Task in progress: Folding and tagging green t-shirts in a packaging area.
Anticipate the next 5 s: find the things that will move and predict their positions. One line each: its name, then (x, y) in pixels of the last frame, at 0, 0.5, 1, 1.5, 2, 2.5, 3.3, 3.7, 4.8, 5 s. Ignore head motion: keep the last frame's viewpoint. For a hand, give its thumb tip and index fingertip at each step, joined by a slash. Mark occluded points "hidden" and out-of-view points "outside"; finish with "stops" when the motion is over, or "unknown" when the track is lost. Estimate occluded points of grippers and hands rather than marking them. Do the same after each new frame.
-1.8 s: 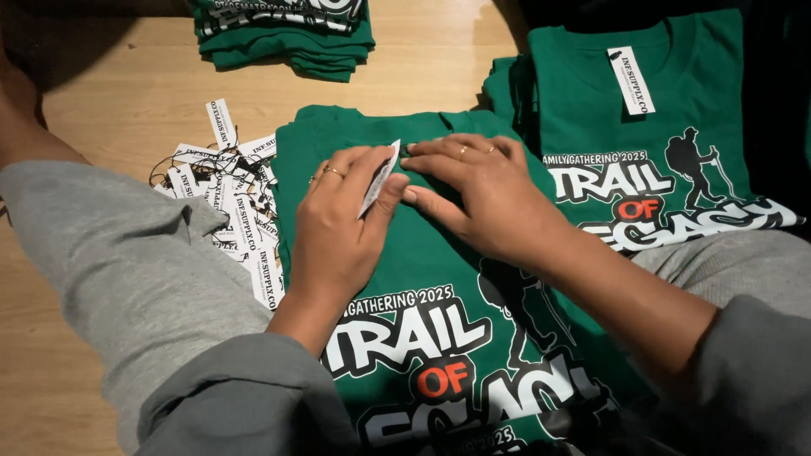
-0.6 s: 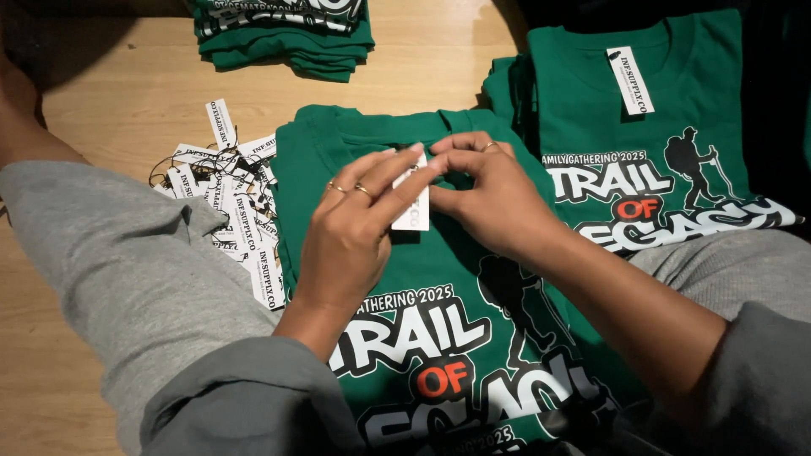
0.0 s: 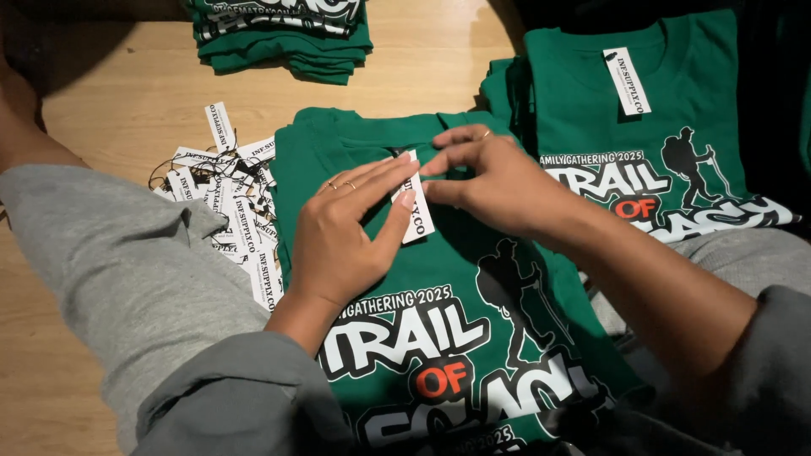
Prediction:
left hand: (408, 197)/(420, 167) (409, 204)/(418, 172) (405, 204)/(416, 170) (384, 117)/(386, 110) (380, 129)/(379, 131) (388, 127)/(386, 132) (392, 131)/(392, 136) (391, 131)/(392, 135) (398, 130)/(392, 137) (387, 126)/(387, 133)
right hand: (423, 189)/(430, 180) (446, 160)/(453, 153) (431, 159)/(434, 127) (414, 137)/(413, 132) (403, 133)/(391, 116) (416, 135)/(416, 127) stops

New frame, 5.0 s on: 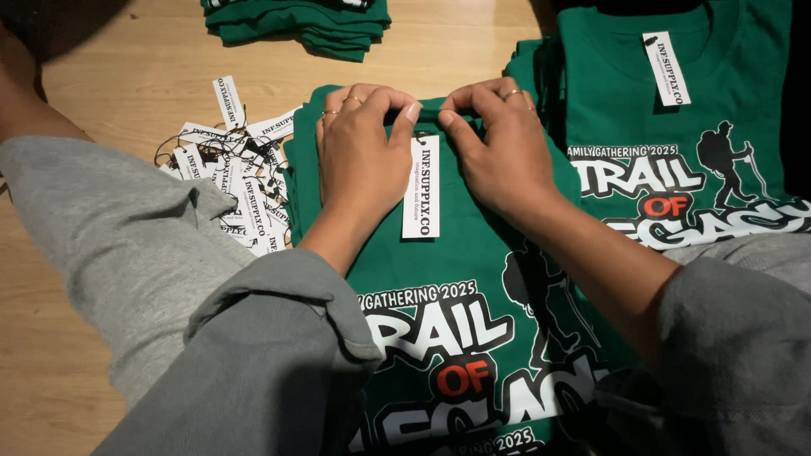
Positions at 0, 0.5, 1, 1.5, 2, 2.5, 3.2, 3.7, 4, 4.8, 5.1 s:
left hand: (412, 108)/(412, 116) (464, 208)/(432, 128) (448, 195)/(439, 134) (443, 191)/(438, 133) (408, 172)/(443, 141) (443, 185)/(396, 106) (417, 199)/(392, 128) (443, 229)/(429, 172) (420, 215)/(424, 165) (442, 229)/(430, 169) (435, 217)/(435, 172)
right hand: (447, 114)/(447, 113) (484, 151)/(457, 144) (460, 174)/(444, 161) (454, 182)/(434, 162) (457, 182)/(437, 168) (475, 140)/(498, 69) (471, 210)/(472, 137) (480, 216)/(460, 167) (471, 217)/(443, 152) (475, 220)/(439, 166) (480, 212)/(484, 157)

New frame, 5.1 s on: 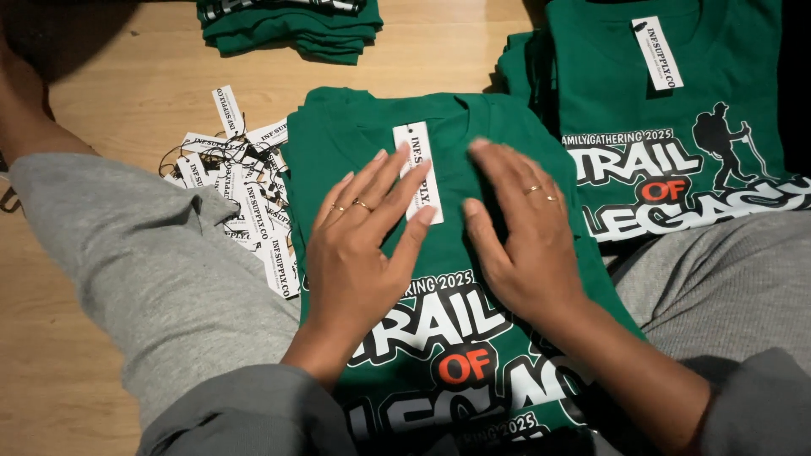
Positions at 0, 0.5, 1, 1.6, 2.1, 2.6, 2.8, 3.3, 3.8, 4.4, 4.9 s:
green printed t-shirt: (446, 260) (446, 260) (443, 260) (436, 260) (434, 261) (453, 240) (460, 236) (662, 161) (660, 121) (650, 124) (656, 113)
white hang tag with string: (418, 174) (418, 174) (418, 174) (418, 171) (417, 173) (435, 145) (441, 147) (652, 79) (656, 53) stops
left hand: (429, 209)/(427, 165) (368, 160)/(333, 123) (334, 180)/(289, 164) (316, 161)/(298, 168) (291, 169)/(251, 148) (330, 155)/(340, 128) (347, 157)/(359, 108) (561, 76)/(582, 23) (571, 110)/(570, 51) (546, 86)/(539, 35) (422, 155)/(415, 129)
right hand: (472, 202)/(474, 148) (493, 158)/(496, 117) (511, 158)/(539, 133) (519, 155)/(529, 132) (524, 150)/(536, 130) (541, 158)/(556, 102) (557, 181)/(537, 126) (791, 142)/(795, 40) (754, 127)/(745, 74) (702, 141)/(749, 83) (432, 170)/(431, 133)

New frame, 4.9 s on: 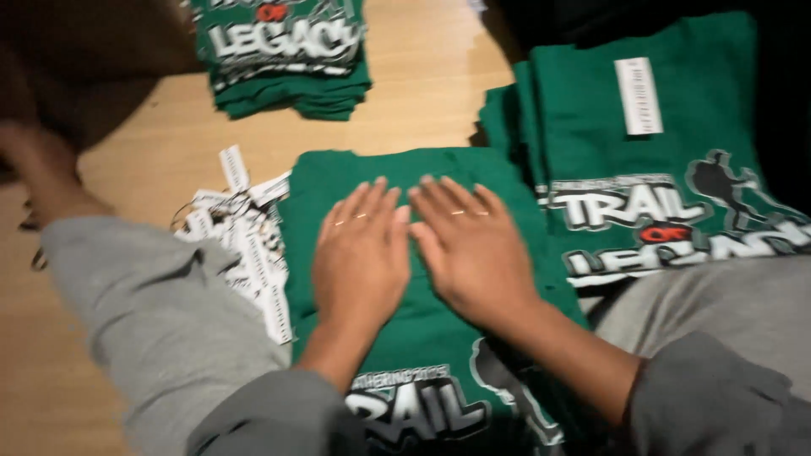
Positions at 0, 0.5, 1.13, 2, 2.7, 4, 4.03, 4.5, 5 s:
white hang tag with string: hidden hidden hidden hidden hidden (249, 303) (249, 305) (276, 262) (278, 273)
left hand: (402, 217)/(397, 190) (398, 218)/(399, 195) (402, 206)/(397, 185) (309, 196)/(307, 185) (292, 289)/(289, 291) (205, 244)/(229, 237) (217, 236)/(242, 232) (427, 187)/(416, 183) (404, 191)/(404, 184)
right hand: (413, 232)/(412, 193) (424, 226)/(412, 198) (417, 202)/(412, 197) (424, 201)/(422, 198) stops

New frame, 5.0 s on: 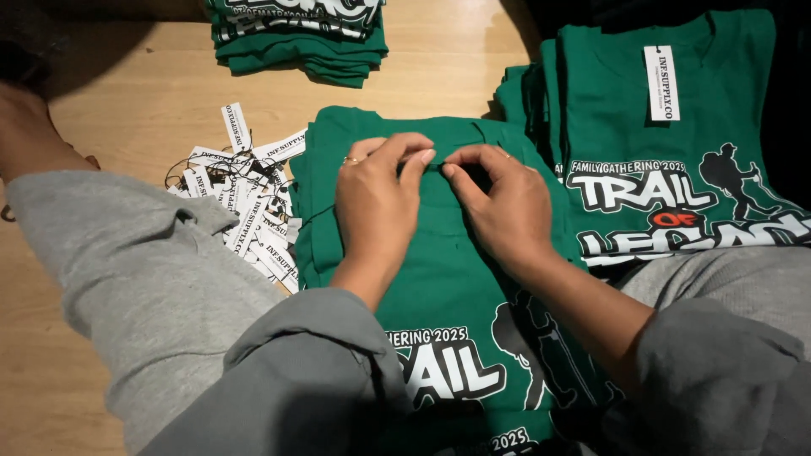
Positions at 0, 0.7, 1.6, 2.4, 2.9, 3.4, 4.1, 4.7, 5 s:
white hang tag with string: (291, 231) (292, 231) (293, 228) (293, 228) (293, 226) (303, 159) (386, 153) (456, 206) (457, 208)
left hand: (428, 157)/(429, 149) (432, 158)/(428, 161) (434, 168)/(433, 167) (435, 175)/(435, 174) (437, 173)/(437, 172) (427, 175)/(428, 173) (430, 173)/(419, 141) (408, 142)/(417, 138) (468, 194)/(448, 154)
right hand: (452, 171)/(450, 165) (451, 173)/(449, 165) (460, 173)/(453, 163) (454, 173)/(451, 170) (459, 166)/(454, 165) (502, 140)/(497, 138) (491, 155)/(486, 152) (465, 176)/(467, 177) (466, 177)/(467, 175)

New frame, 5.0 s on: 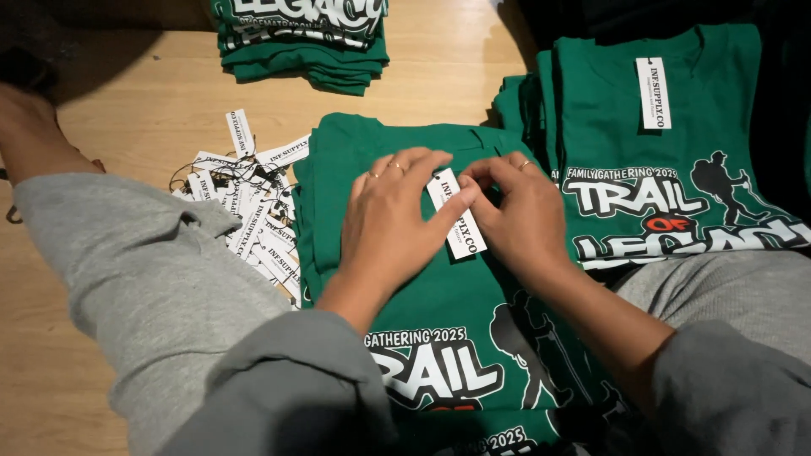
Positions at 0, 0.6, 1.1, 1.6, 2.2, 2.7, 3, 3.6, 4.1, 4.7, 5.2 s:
white hang tag with string: (456, 213) (434, 194) (423, 187) (425, 189) (426, 190) (430, 191) (432, 190) (433, 190) (435, 183) (439, 206) (438, 211)
left hand: (466, 199)/(447, 160) (448, 217)/(443, 181) (440, 188)/(441, 178) (439, 190)/(441, 180) (441, 192)/(442, 180) (442, 199)/(444, 180) (441, 199)/(444, 180) (441, 199)/(444, 181) (435, 194)/(442, 177) (438, 207)/(446, 184) (443, 199)/(444, 182)
right hand: (465, 183)/(465, 181) (487, 197)/(476, 186) (453, 224)/(451, 218) (435, 231)/(461, 223) (419, 241)/(442, 232) (421, 266)/(454, 259) (421, 260)/(455, 247) (436, 239)/(468, 228) (435, 234)/(439, 194) (438, 234)/(440, 217) (441, 229)/(448, 222)

